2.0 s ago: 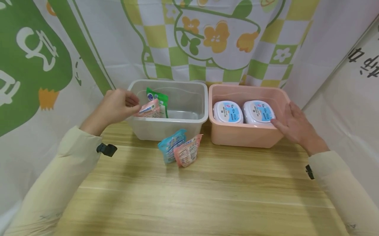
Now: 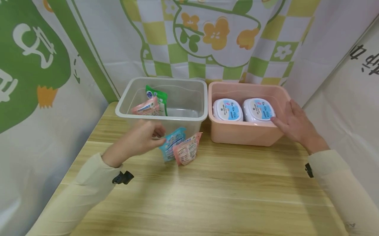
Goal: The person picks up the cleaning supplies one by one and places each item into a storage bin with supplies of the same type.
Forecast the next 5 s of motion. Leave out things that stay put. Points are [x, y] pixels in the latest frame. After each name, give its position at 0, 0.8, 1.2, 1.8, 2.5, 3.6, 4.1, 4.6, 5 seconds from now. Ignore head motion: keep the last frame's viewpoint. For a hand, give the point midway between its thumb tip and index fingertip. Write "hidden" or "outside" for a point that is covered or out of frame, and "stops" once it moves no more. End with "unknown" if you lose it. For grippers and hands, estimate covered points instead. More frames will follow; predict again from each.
blue detergent pouch: [172, 143] [172, 143] [172, 142] [173, 142] [172, 141] [169, 129] [166, 122] [162, 110] [161, 97]
left hand: [160, 137] [163, 142] [164, 142] [165, 141] [162, 138] [158, 122] [154, 113] [149, 104] [149, 88]

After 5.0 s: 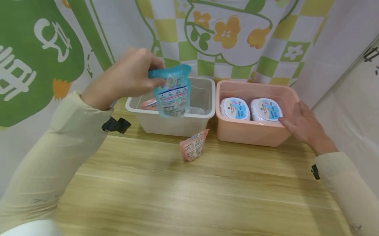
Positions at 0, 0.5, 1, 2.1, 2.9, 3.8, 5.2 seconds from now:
blue detergent pouch: [172, 92] [179, 75] [187, 74] [193, 87] [194, 96] [197, 101] [197, 102]
left hand: [160, 84] [167, 66] [173, 65] [182, 79] [184, 87] [188, 94] [185, 97]

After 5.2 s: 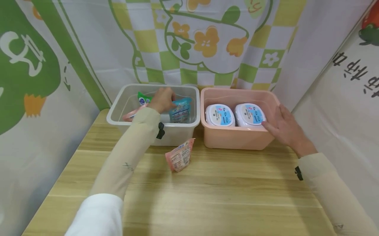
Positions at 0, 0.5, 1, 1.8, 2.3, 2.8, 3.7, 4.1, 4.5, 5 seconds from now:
left hand: [170, 105] [166, 102] [163, 101] [163, 112] [164, 123] [161, 139] [165, 155] [166, 154] [167, 153] [163, 150]

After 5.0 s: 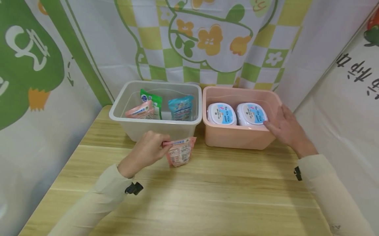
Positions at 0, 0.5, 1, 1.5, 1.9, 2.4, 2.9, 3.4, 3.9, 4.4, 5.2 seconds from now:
pink detergent pouch: [180, 151] [176, 153] [171, 150] [167, 146] [168, 142] [167, 136] [169, 126] [171, 120] [172, 111] [172, 102] [173, 95]
left hand: [165, 146] [163, 145] [157, 142] [152, 137] [152, 132] [151, 124] [152, 114] [154, 107] [154, 98] [154, 88] [157, 80]

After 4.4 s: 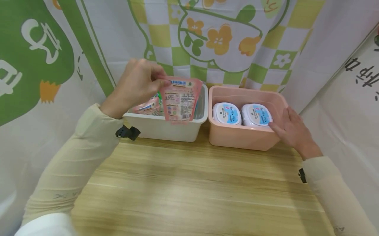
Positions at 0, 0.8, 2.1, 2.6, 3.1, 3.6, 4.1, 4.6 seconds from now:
pink detergent pouch: [181, 100] [181, 93] [183, 104] [181, 107] [180, 110] stops
left hand: [164, 85] [166, 78] [170, 94] [169, 99] [167, 103] [167, 106] [167, 108] [170, 109]

